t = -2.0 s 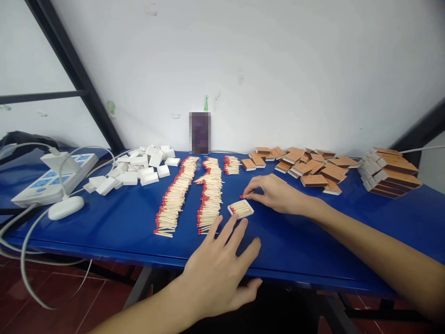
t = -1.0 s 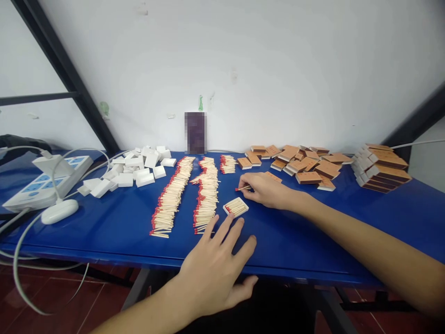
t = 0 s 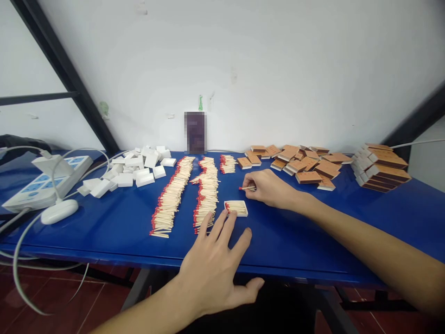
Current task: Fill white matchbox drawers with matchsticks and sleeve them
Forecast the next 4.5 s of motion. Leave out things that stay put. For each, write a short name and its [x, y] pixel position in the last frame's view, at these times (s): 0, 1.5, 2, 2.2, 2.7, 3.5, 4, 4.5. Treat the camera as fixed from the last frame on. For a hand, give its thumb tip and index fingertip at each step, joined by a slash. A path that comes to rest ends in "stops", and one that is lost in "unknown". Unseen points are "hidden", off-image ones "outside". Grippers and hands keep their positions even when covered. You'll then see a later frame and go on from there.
small bunch of matchsticks: [247, 188] [237, 206] [236, 207] [236, 208] [236, 210] hidden hidden hidden
left hand: [261, 281]/[250, 230] [259, 275]/[248, 233] [259, 276]/[248, 233] [259, 277]/[249, 234] [259, 276]/[249, 233] [259, 275]/[249, 233] [259, 274]/[249, 233] [247, 266]/[250, 233]
right hand: [248, 191]/[247, 192] [234, 207]/[233, 211] [236, 209]/[234, 212] [237, 211]/[238, 213] [237, 211]/[242, 215] [235, 207]/[233, 206] [244, 195]/[238, 194] [276, 185]/[261, 179]

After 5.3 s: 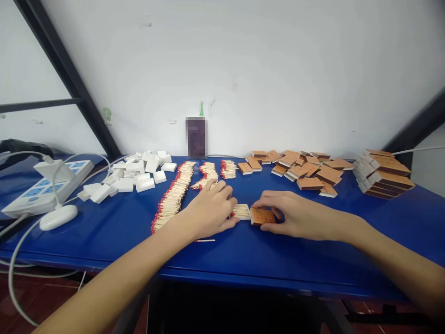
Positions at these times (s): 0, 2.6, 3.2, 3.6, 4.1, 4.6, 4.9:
brown matchbox sleeve: [263, 216] [404, 173] [400, 171] hidden hidden hidden hidden
empty white matchbox drawer: [145, 185] [145, 185] [145, 180] [215, 219] [257, 237] stops
brown matchbox sleeve: [310, 184] [310, 184] [310, 184] [310, 184] [308, 188] [296, 195] [296, 195]
left hand: [239, 218]/[232, 208] [129, 211]/[129, 199] [150, 182]/[147, 182] [213, 228]/[219, 226] [267, 269]/[273, 257] [276, 322]/[273, 321] [272, 305]/[262, 305]
right hand: [262, 226]/[255, 215] [391, 178]/[393, 173] [388, 178]/[392, 168] [353, 178]/[350, 173] [311, 193]/[313, 187] [235, 162]/[230, 162] [222, 156]/[222, 163]

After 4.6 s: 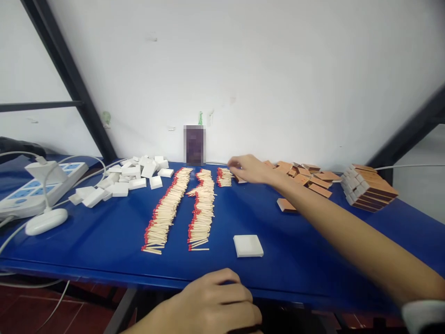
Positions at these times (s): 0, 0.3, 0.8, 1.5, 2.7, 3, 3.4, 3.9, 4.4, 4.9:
small pile of red-tipped matchsticks: [225, 177] [225, 177] [225, 178] [224, 180] [229, 192] stops
brown matchbox sleeve: [241, 179] [241, 179] hidden hidden hidden [242, 181] [253, 183] stops
left hand: outside [264, 319]/[254, 319] [261, 321]/[251, 324] [261, 320]/[251, 320] [259, 315]/[267, 285] [259, 316]/[268, 286] [260, 315]/[267, 283] [258, 310]/[266, 278] [258, 311]/[267, 280] [258, 310]/[266, 282]
right hand: [232, 171]/[226, 171] [219, 164]/[219, 171] [221, 168]/[223, 176] [217, 170]/[221, 180] [220, 179]/[225, 190] [242, 174]/[233, 174] [253, 190]/[245, 187] [235, 203]/[230, 202] [236, 204]/[230, 200] [234, 206]/[229, 207]

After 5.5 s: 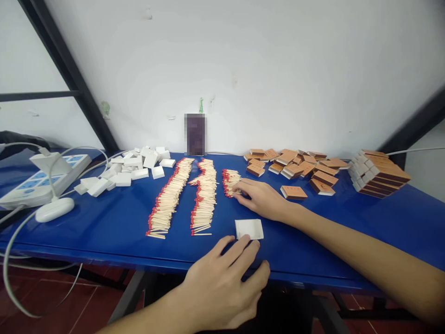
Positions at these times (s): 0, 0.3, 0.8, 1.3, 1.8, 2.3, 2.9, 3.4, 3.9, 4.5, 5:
left hand: [260, 289]/[268, 263] [260, 289]/[267, 263] [260, 289]/[267, 263] [255, 283]/[264, 254] [250, 281]/[259, 254] stops
right hand: [236, 195]/[235, 196] [236, 196]/[236, 197] [236, 195]/[236, 197] [234, 199]/[234, 201] [232, 199]/[235, 201] [234, 201]/[232, 203] [235, 200]/[233, 205] [235, 201]/[230, 201] [235, 200]/[231, 200] stops

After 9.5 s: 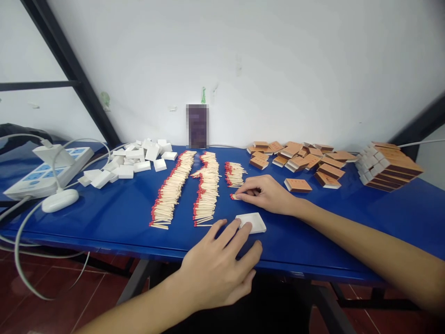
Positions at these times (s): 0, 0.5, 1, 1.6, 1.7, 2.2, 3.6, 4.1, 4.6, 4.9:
right hand: [235, 196]/[235, 199] [237, 198]/[236, 200] [239, 186]/[238, 188] [241, 189]/[239, 191] [241, 189]/[237, 191] [241, 188]/[240, 191] [242, 185]/[236, 187] stops

